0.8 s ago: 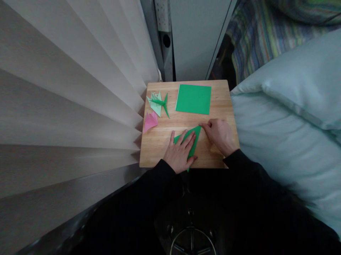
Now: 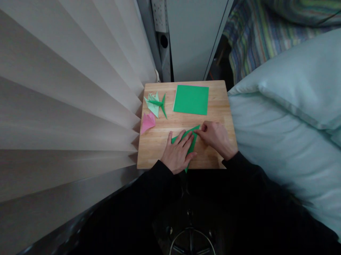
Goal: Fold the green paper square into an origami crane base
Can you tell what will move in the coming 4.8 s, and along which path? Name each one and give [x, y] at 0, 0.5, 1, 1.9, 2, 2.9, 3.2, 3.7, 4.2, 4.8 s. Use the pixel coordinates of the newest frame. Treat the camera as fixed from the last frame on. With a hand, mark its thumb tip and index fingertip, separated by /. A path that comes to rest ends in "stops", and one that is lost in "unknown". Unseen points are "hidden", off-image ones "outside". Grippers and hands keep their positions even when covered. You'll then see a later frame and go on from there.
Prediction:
left hand: [196, 152]/[195, 136] [189, 145]/[193, 137] [189, 148]/[190, 141] [185, 148]/[189, 143] [185, 148]/[189, 143] [185, 149]/[188, 145] [184, 148]/[188, 147] [185, 130]/[182, 134] [183, 130]/[178, 130] [174, 125]/[172, 126]
right hand: [196, 130]/[202, 133] [195, 130]/[202, 134] [195, 131]/[201, 133] [192, 135]/[200, 132] [192, 135]/[200, 132] [206, 119]/[208, 127] [193, 135]/[197, 136] [186, 138]/[187, 138] [185, 134]/[187, 138] [186, 135]/[187, 140]

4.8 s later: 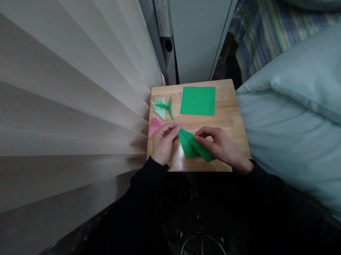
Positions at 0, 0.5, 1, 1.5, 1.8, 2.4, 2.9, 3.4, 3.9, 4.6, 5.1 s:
folded green origami paper: [193, 145] [190, 145] [188, 144] [186, 137] [194, 146] [194, 144] [193, 147] [191, 152] [196, 137] [194, 143] [193, 149]
left hand: [182, 127]/[179, 128] [182, 128]/[180, 134] [171, 125]/[172, 133] [175, 122]/[177, 122] [191, 139]/[189, 132] [190, 137]/[187, 126] [192, 138]/[189, 128] [192, 137]/[187, 122] [198, 141]/[195, 127] [188, 131]/[187, 128] [193, 135]/[190, 136]
right hand: [194, 137]/[195, 142] [193, 138]/[195, 144] [193, 139]/[194, 138] [195, 137]/[201, 139] [201, 131]/[208, 132] [200, 138]/[201, 132] [200, 138]/[200, 129] [196, 143]/[198, 142] [199, 133]/[201, 134] [197, 134]/[200, 130] [196, 136]/[199, 138]

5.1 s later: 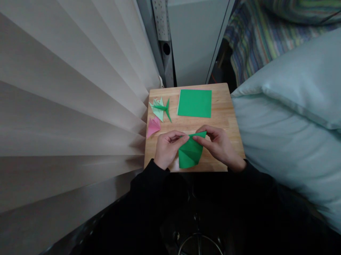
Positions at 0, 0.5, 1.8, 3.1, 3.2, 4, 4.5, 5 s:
folded green origami paper: [191, 149] [193, 148] [192, 139] [200, 149] [200, 149] [190, 146] stops
left hand: [190, 136]/[188, 137] [192, 138]/[188, 142] [184, 133]/[181, 137] [190, 146]/[195, 139] [192, 147]/[195, 136] [183, 144]/[184, 124] [184, 141]/[188, 125] [184, 140]/[184, 126]
right hand: [193, 138]/[196, 139] [194, 136]/[197, 139] [203, 127]/[198, 130] [200, 133]/[199, 131] [200, 133]/[200, 130] [197, 146]/[186, 141] [199, 142]/[191, 132] [198, 144]/[186, 135]

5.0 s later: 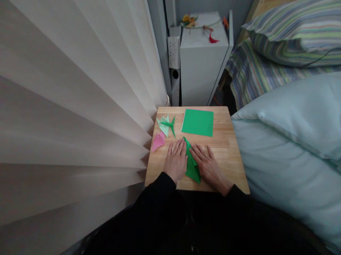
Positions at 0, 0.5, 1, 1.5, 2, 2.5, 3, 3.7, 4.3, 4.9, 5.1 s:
folded green origami paper: [191, 163] [191, 162] [195, 162] [194, 162] [190, 162] [189, 163] [195, 161] [189, 161] [186, 174] [186, 180] [188, 178]
left hand: [187, 156]/[187, 142] [185, 153]/[182, 136] [189, 151]/[187, 140] [180, 141]/[180, 140] [184, 148]/[183, 138] [177, 140]/[176, 145] [187, 151]/[185, 140] [186, 148]/[186, 143] [190, 152]/[189, 153] [187, 150]/[182, 157] [188, 148]/[182, 157]
right hand: [200, 161]/[189, 151] [201, 161]/[189, 149] [203, 150]/[194, 144] [203, 151]/[196, 151] [200, 154]/[192, 153] [200, 154]/[201, 162] [201, 149]/[194, 147] [205, 144]/[194, 155] [190, 168]/[197, 172] [189, 161]/[192, 170] [187, 166]/[188, 168]

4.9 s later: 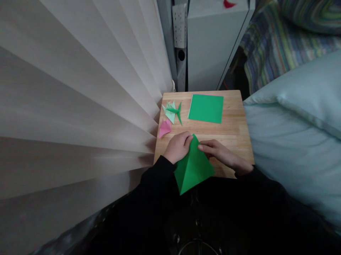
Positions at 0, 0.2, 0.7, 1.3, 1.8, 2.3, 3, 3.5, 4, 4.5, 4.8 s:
folded green origami paper: [193, 164] [194, 163] [196, 163] [197, 165] [200, 160] [193, 159] [190, 168] [194, 128] [194, 128] [193, 132] [196, 126]
left hand: [193, 137]/[189, 144] [194, 135]/[189, 144] [197, 136]/[192, 143] [197, 135]/[193, 143] [197, 137]/[193, 143] [197, 135]/[192, 142] [202, 144]/[199, 143] unknown
right hand: [196, 147]/[199, 156] [194, 151]/[194, 154] [195, 145]/[197, 153] [194, 149]/[201, 157] [202, 137]/[209, 148] [197, 146]/[203, 154] [204, 152]/[201, 138] [215, 131]/[215, 124] [217, 130]/[212, 126] [208, 133]/[209, 132] [204, 136]/[206, 140]

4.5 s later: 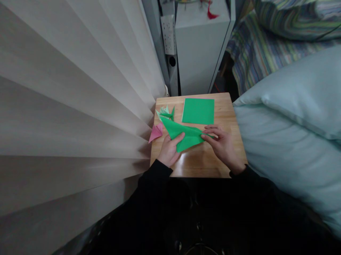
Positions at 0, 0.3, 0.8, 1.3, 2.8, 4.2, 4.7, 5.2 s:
folded green origami paper: [186, 135] [190, 129] [200, 121] [195, 125] [195, 160] [184, 168] [178, 166] [189, 119]
left hand: [188, 133]/[185, 129] [176, 126]/[183, 130] [200, 144]/[197, 136] [192, 139]/[190, 137] [195, 137]/[191, 143] [197, 148]/[199, 153] [192, 151]/[194, 151] [201, 142]/[201, 140]
right hand: [201, 136]/[202, 134] [197, 139]/[200, 142] [197, 137]/[199, 143] [201, 137]/[201, 143] [191, 152]/[197, 157] [196, 148]/[198, 144] [198, 155]/[199, 152] [208, 136]/[208, 136]

